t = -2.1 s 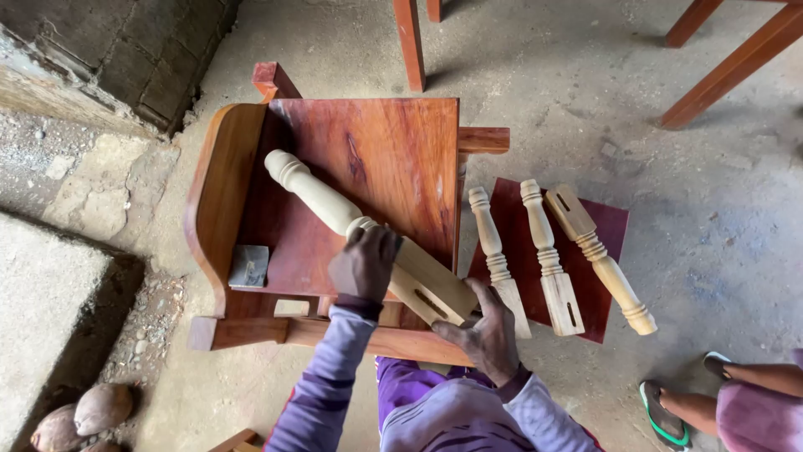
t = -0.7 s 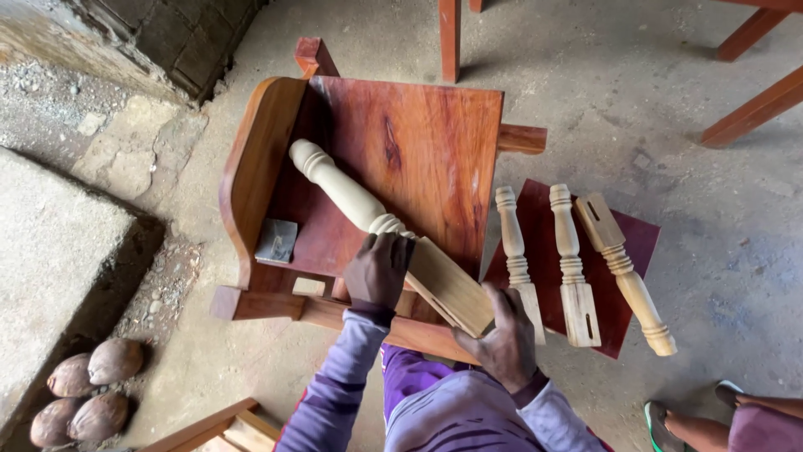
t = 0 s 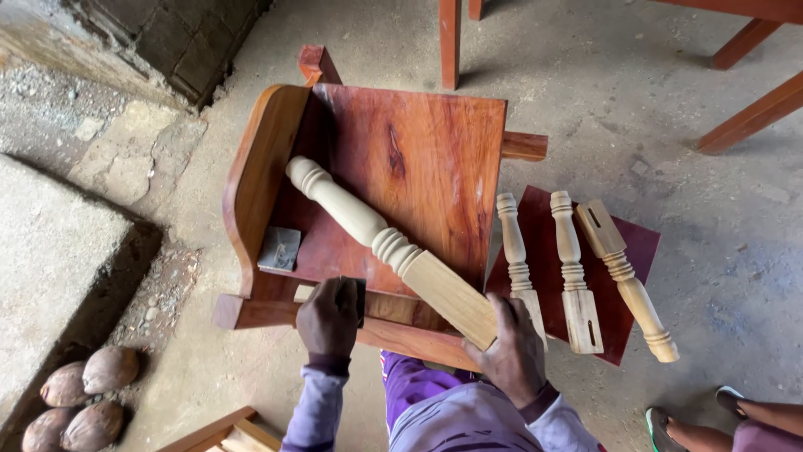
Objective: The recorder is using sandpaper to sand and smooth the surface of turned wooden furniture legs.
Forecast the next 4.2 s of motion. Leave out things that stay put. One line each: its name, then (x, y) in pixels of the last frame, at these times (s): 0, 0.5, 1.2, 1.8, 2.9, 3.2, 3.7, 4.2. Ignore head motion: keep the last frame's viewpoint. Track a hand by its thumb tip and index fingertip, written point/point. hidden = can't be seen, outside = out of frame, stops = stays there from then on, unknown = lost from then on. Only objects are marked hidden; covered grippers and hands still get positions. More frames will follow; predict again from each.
pale turned wooden leg: (394, 250) (379, 238) (367, 238) (373, 236) (391, 230) (382, 228) (388, 220) (390, 219)
dark folded piece of sandpaper: (356, 301) (392, 261) (370, 276) (385, 278) (435, 266) (493, 297) (421, 236) (480, 279)
left hand: (351, 281)/(347, 289) (394, 248)/(385, 248) (375, 260)/(368, 258) (393, 269)/(386, 265) (444, 264)/(431, 265) (499, 308)/(498, 292) (422, 237)/(424, 235) (480, 274)/(471, 274)
right hand: (466, 341)/(492, 292) (442, 323)/(455, 266) (424, 319)/(438, 266) (431, 315)/(443, 262) (450, 322)/(484, 286) (463, 313)/(475, 286) (455, 308)/(483, 277) (460, 313)/(485, 275)

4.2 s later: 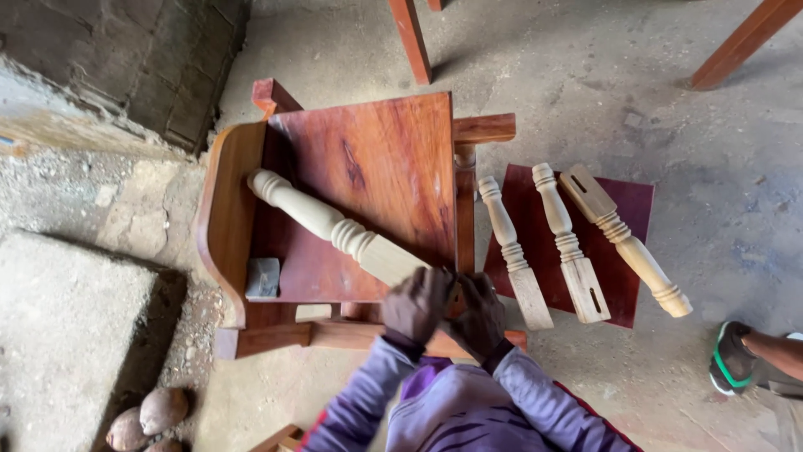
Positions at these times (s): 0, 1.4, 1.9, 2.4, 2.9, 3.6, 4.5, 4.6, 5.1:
dark folded piece of sandpaper: (443, 279) (458, 303) (406, 275) (359, 247) (437, 260) hidden (369, 227) (389, 239) (424, 262)
left hand: (441, 274)/(434, 276) (458, 295)/(447, 291) (403, 272)/(403, 269) (371, 243)/(362, 241) (438, 266)/(433, 265) (422, 249)/(416, 250) (377, 220)/(366, 217) (390, 220)/(375, 217) (428, 262)/(428, 256)

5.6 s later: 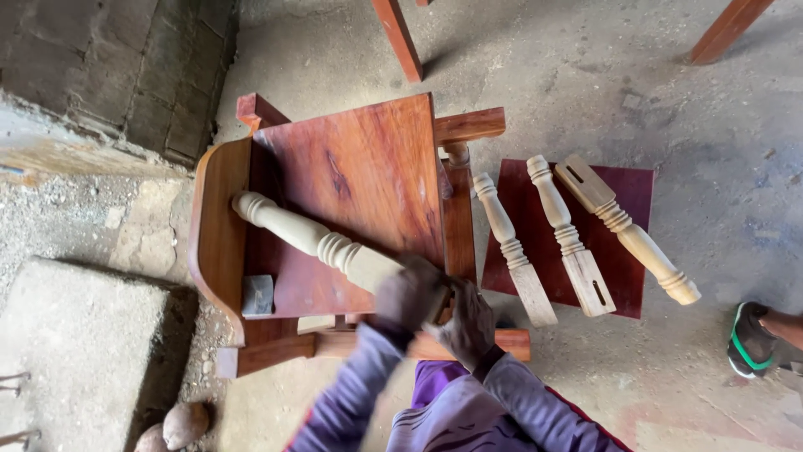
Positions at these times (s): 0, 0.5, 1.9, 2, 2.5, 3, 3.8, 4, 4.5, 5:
pale turned wooden leg: (338, 251) (355, 246) (345, 255) (347, 255) (347, 260) (348, 258) (342, 261) (343, 258) (341, 269) (340, 261)
dark folded piece of sandpaper: (433, 279) (407, 257) (440, 290) (378, 263) (400, 279) (384, 264) (382, 263) (407, 283) (310, 264) (358, 267)
left hand: (441, 279)/(427, 276) (398, 255)/(400, 244) (431, 296)/(434, 286) (385, 277)/(391, 263) (383, 284)/(382, 267) (375, 274)/(379, 259) (381, 264)/(378, 256) (395, 294)/(400, 279) (315, 265)/(314, 259) (358, 274)/(352, 269)
right hand: (426, 315)/(447, 277) (444, 324)/(472, 276) (435, 325)/(455, 287) (438, 320)/(457, 280) (438, 325)/(457, 284) (439, 327)/(459, 285) (432, 325)/(454, 285) (432, 323)/(455, 281) (437, 321)/(445, 287) (440, 324)/(457, 279)

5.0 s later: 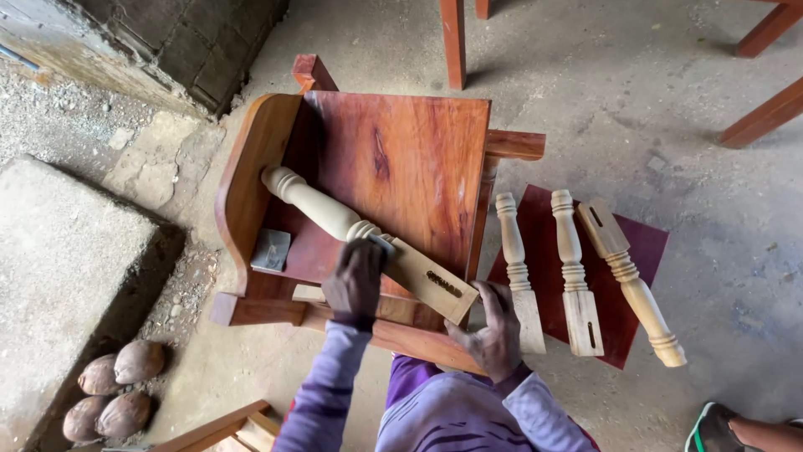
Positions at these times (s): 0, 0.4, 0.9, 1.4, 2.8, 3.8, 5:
pale turned wooden leg: (365, 236) (366, 236) (362, 238) (368, 236) (361, 234) (362, 244) (559, 270)
dark folded piece of sandpaper: (379, 246) (399, 248) (464, 293) (413, 254) (400, 246) (402, 249) (415, 256)
left hand: (377, 253)/(372, 247) (396, 258)/(399, 252) (445, 285)/(447, 273) (406, 258)/(409, 249) (394, 249)/(391, 238) (397, 259)/(396, 252) (410, 250)/(405, 247)
right hand: (449, 320)/(476, 280) (448, 319)/(474, 280) (452, 315)/(467, 279) (446, 316)/(474, 279) (465, 312)/(461, 281) (437, 317)/(465, 279) (546, 324)/(577, 324)

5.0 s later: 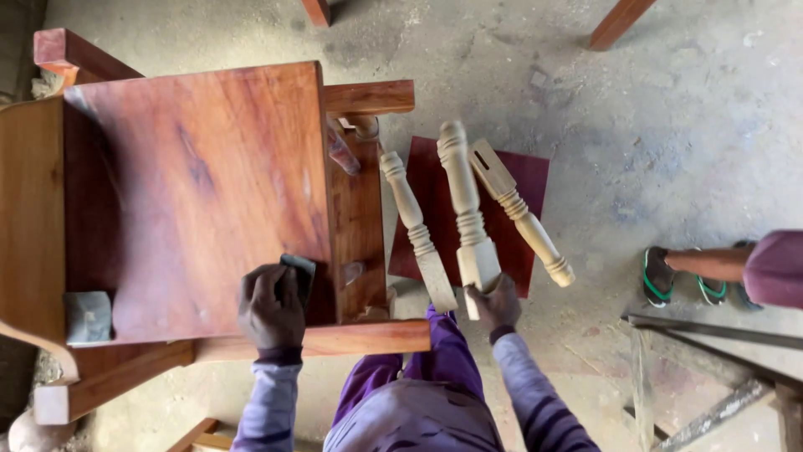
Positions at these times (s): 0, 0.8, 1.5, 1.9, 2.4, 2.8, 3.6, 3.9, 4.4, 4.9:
pale turned wooden leg: (470, 227) (437, 248) stops
pale turned wooden leg: hidden (476, 226) (480, 228) (284, 293) (140, 328) (157, 317) (225, 331) stops
dark folded piece of sandpaper: (297, 275) (302, 277) (294, 282) (207, 325) (187, 332) (200, 313) (105, 287) (130, 252) (133, 261) (146, 236)
left hand: (289, 270)/(282, 269) (297, 274)/(291, 274) (288, 279)/(278, 278) (200, 319)/(194, 315) (197, 356)/(177, 327) (199, 351)/(190, 319) (122, 305)/(109, 280) (146, 276)/(136, 254) (143, 269)/(141, 247) (154, 246)/(152, 238)
right hand: (465, 287)/(494, 278) (472, 281)/(500, 253) (507, 281)/(500, 266) (375, 361)/(396, 293) (259, 373)/(277, 313) (273, 359)/(287, 302) (315, 357)/(313, 296) (212, 301)/(208, 245) (226, 298)/(204, 244) (217, 298)/(220, 249)

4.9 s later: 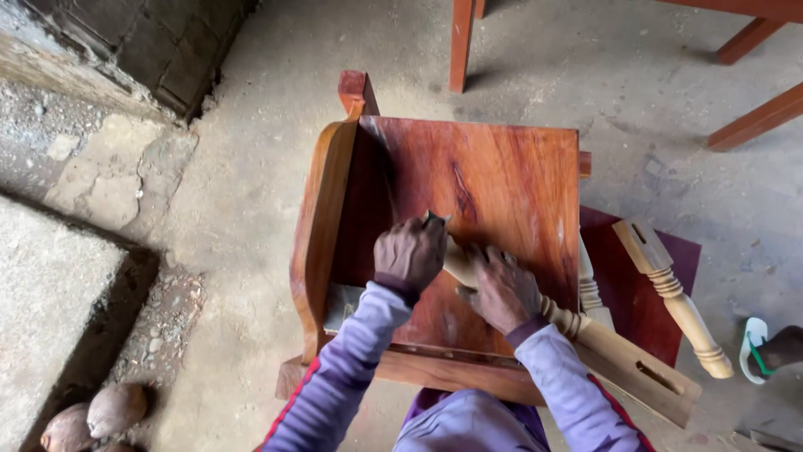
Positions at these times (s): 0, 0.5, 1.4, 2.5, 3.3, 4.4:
pale turned wooden leg: (550, 314) (547, 326) (541, 329) (523, 342) (516, 352) (522, 348)
dark folded piece of sandpaper: (435, 223) (422, 252) (418, 249) (392, 277) (392, 256) (391, 260)
left hand: (443, 234)/(437, 226) (426, 266)/(426, 255) (423, 264)/(418, 261) (397, 295)/(399, 282) (395, 269)/(392, 268) (394, 274)/(385, 282)
right hand: (462, 291)/(474, 248) (453, 296)/(464, 256) (438, 308)/(463, 263) (430, 313)/(451, 273) (427, 329)/(443, 290) (425, 328)/(440, 286)

